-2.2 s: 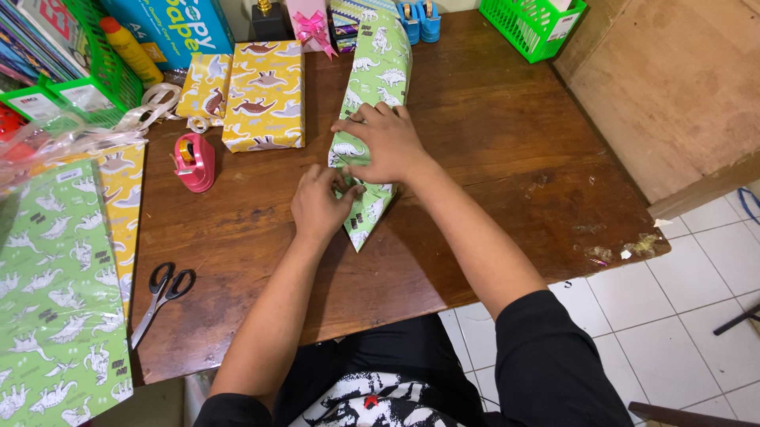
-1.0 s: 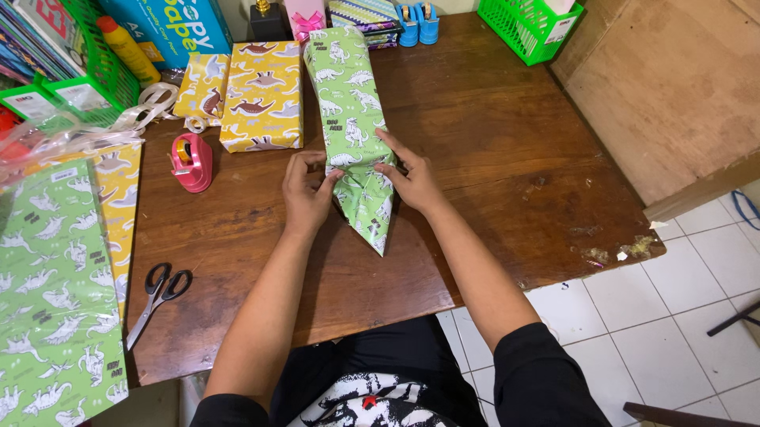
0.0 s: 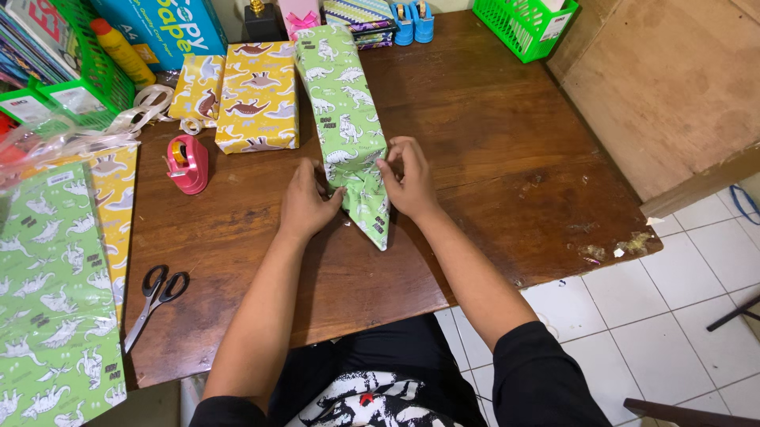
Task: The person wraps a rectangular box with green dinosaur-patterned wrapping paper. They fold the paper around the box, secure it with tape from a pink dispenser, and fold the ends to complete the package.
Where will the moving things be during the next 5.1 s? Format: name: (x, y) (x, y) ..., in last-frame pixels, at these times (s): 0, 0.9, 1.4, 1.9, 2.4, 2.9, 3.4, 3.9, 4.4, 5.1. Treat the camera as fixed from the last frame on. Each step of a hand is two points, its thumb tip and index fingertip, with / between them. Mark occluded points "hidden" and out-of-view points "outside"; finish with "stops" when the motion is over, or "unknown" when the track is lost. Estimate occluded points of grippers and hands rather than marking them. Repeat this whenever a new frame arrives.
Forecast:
left hand: (344, 192)/(320, 172) (351, 189)/(374, 177) (351, 204)/(368, 194) (341, 208)/(358, 198) (342, 241)/(358, 216) (354, 243)/(349, 237) (357, 246)/(350, 231) (355, 240)/(354, 235) (348, 204)/(346, 197) (310, 167)/(315, 151)
right hand: (376, 161)/(389, 160) (371, 160)/(376, 145) (375, 163)/(377, 144) (370, 166)/(378, 135) (356, 191)/(342, 157) (365, 192)/(345, 194) (351, 201)/(347, 192) (352, 194)/(363, 193) (369, 191)/(360, 185) (359, 177)/(366, 176)

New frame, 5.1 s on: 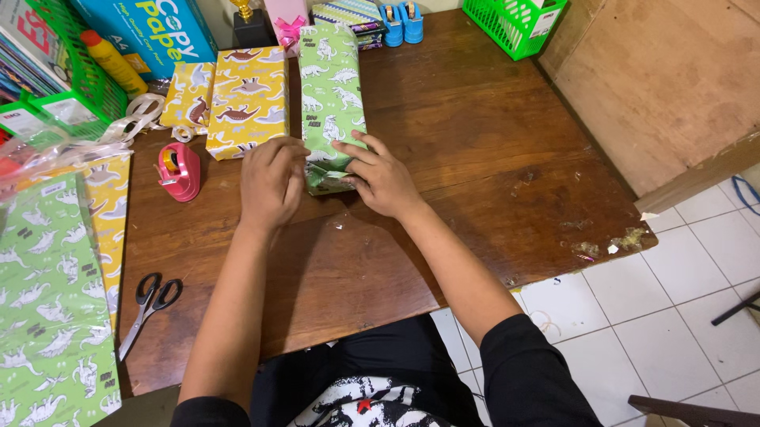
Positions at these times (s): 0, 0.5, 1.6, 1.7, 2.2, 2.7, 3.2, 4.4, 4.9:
left hand: (297, 170)/(301, 154) (333, 206)/(308, 155) (335, 193)/(317, 160) (330, 184)/(322, 164) (334, 172)/(330, 166) (327, 167)/(322, 168) (333, 164)/(325, 164) (333, 163)/(325, 165) (328, 154)/(298, 123)
right hand: (347, 179)/(355, 178) (349, 177)/(350, 172) (341, 184)/(339, 171) (339, 184)/(346, 175) (341, 176)/(351, 157) (366, 173)/(350, 156) (350, 200)/(351, 155) (338, 167)/(346, 158) (334, 174)/(337, 161)

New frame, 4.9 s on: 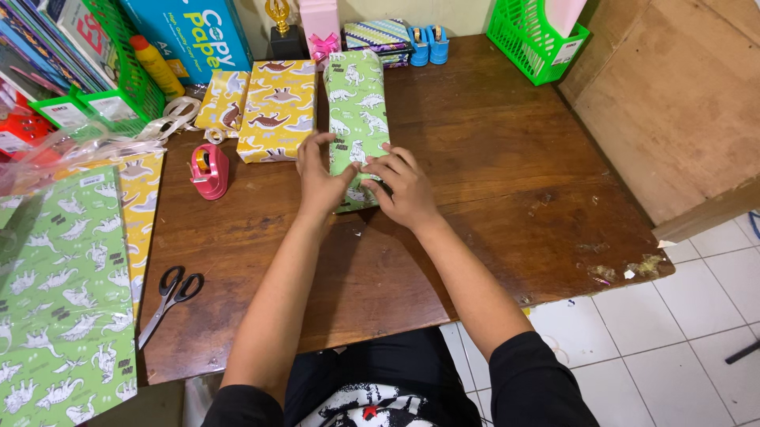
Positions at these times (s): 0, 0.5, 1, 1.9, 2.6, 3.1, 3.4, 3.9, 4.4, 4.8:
box wrapped in green dinosaur paper: (357, 126) (361, 129) (377, 117) (373, 119) (352, 125) (351, 129) (351, 128) (352, 143) stops
left hand: (355, 163)/(330, 132) (339, 190)/(333, 146) (359, 192)/(348, 183) (371, 190)/(336, 168) (355, 174)/(348, 173) (347, 168)/(327, 153) (329, 160)/(319, 152) (180, 163)/(180, 162) (192, 173)/(191, 181) (186, 173)/(192, 181)
right hand: (361, 182)/(364, 170) (365, 182)/(364, 170) (381, 164)/(381, 156) (382, 170)/(379, 160) (362, 178)/(366, 157) (362, 178)/(362, 168) (338, 192)/(346, 178) (217, 195)/(223, 168) (208, 188)/(199, 164) (204, 187)/(186, 163)

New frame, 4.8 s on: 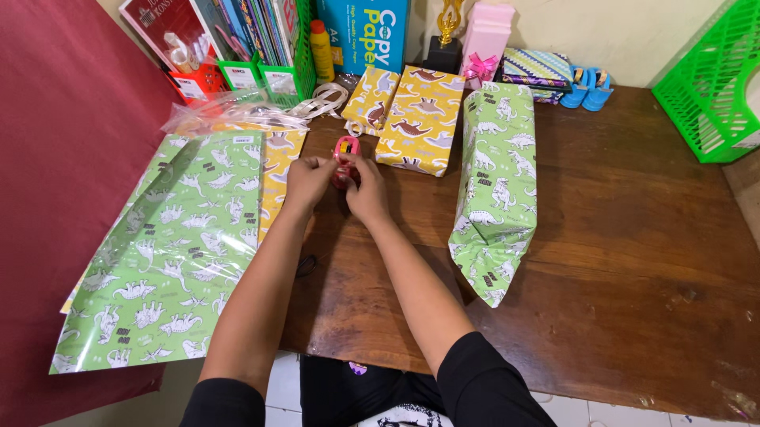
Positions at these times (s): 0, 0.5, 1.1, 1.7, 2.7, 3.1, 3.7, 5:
box wrapped in green dinosaur paper: (498, 178) (498, 178) (498, 178) (505, 180) (503, 161) stops
left hand: (336, 162)/(336, 171) (338, 184)/(337, 192) (341, 182)/(330, 167) (495, 307)/(524, 290) (512, 238)/(509, 211) (514, 219)/(502, 186) (512, 210)/(501, 173) (506, 211)/(491, 177)
right hand: (347, 180)/(342, 156) (342, 178)/(343, 160) (349, 166)/(351, 146) (537, 167)/(528, 162) (523, 260)/(522, 216) (512, 241)/(519, 230) (524, 221)/(527, 221) (524, 220)/(535, 213)

